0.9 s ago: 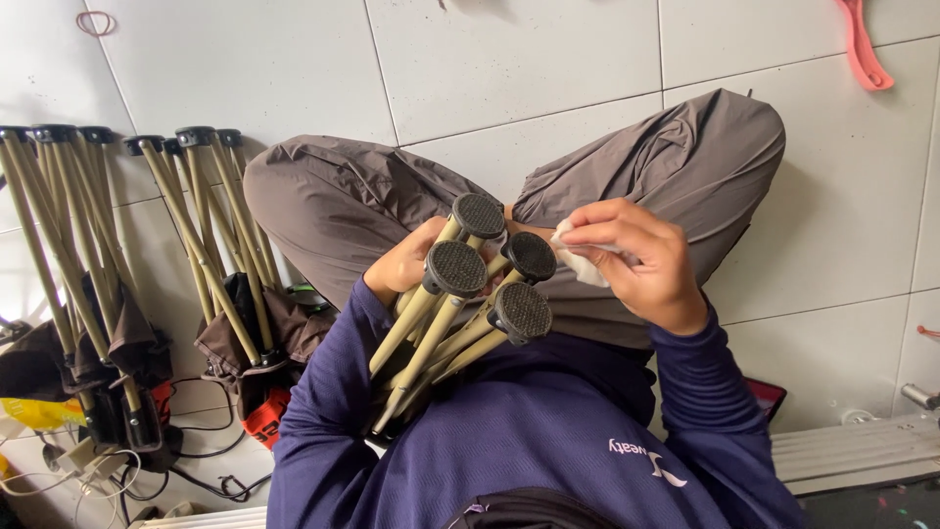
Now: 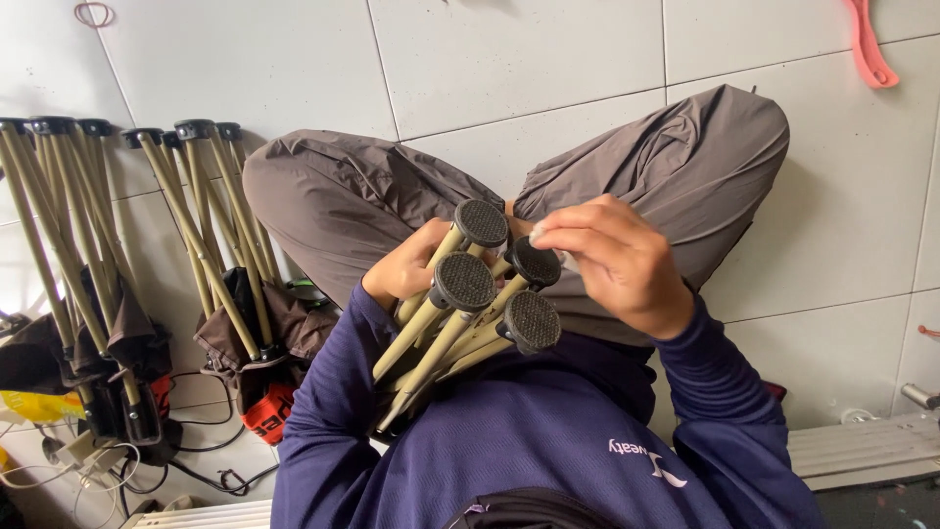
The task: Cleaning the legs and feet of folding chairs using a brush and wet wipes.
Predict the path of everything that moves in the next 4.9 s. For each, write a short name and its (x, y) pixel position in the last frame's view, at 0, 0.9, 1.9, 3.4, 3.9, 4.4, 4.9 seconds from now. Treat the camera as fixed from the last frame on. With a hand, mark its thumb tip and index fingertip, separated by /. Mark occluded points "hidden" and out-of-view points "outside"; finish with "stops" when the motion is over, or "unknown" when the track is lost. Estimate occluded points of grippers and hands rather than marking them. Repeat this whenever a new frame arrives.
white wet wipe: (555, 247) (523, 251) (523, 232) (547, 259) (561, 277) (586, 267) (589, 271)
right hand: (556, 232)/(540, 248) (540, 243)/(519, 259) (536, 228)/(523, 246) (542, 249)/(533, 244) (530, 269)/(530, 273) (563, 261)/(558, 255) (564, 257)/(562, 264)

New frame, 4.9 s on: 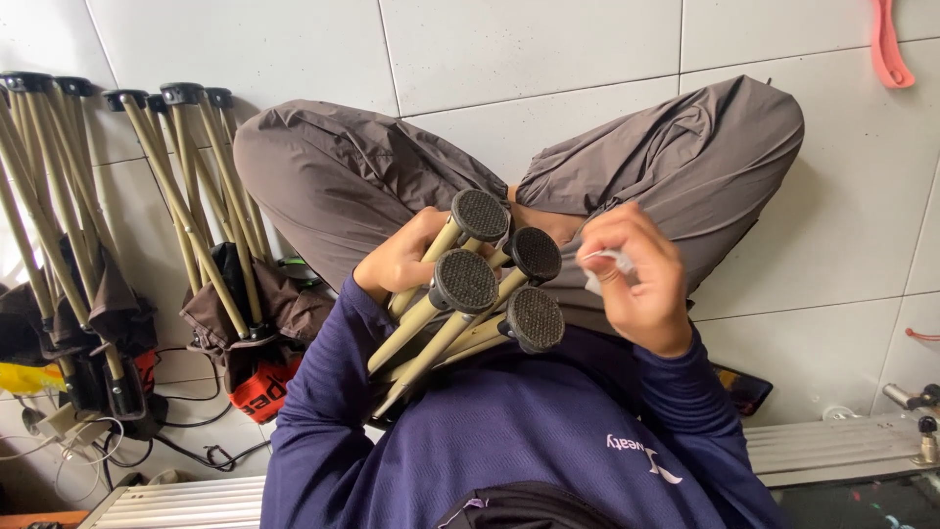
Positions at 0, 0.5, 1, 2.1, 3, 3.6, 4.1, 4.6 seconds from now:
folded chair with beige legs and black feet: (445, 320) (445, 322) (443, 317) (441, 324) (443, 310) (441, 299) (443, 289) (430, 260)
white wet wipe: (605, 267) (576, 275) (621, 246) hidden (542, 180) (541, 210) (594, 127) (610, 167)
left hand: (474, 270)/(493, 255) (472, 266)/(492, 251) (473, 262)/(494, 249) (475, 269)/(471, 259) (481, 249)/(459, 224) (478, 226)/(454, 204) (491, 216)/(472, 198) (439, 162)/(447, 149)
right hand: (580, 253)/(577, 259) (539, 270)/(544, 268) (626, 226)/(620, 232) (547, 240)/(514, 248) (544, 186)/(531, 176) (514, 214)/(529, 210) (532, 212)/(558, 207) (613, 133)/(605, 104)

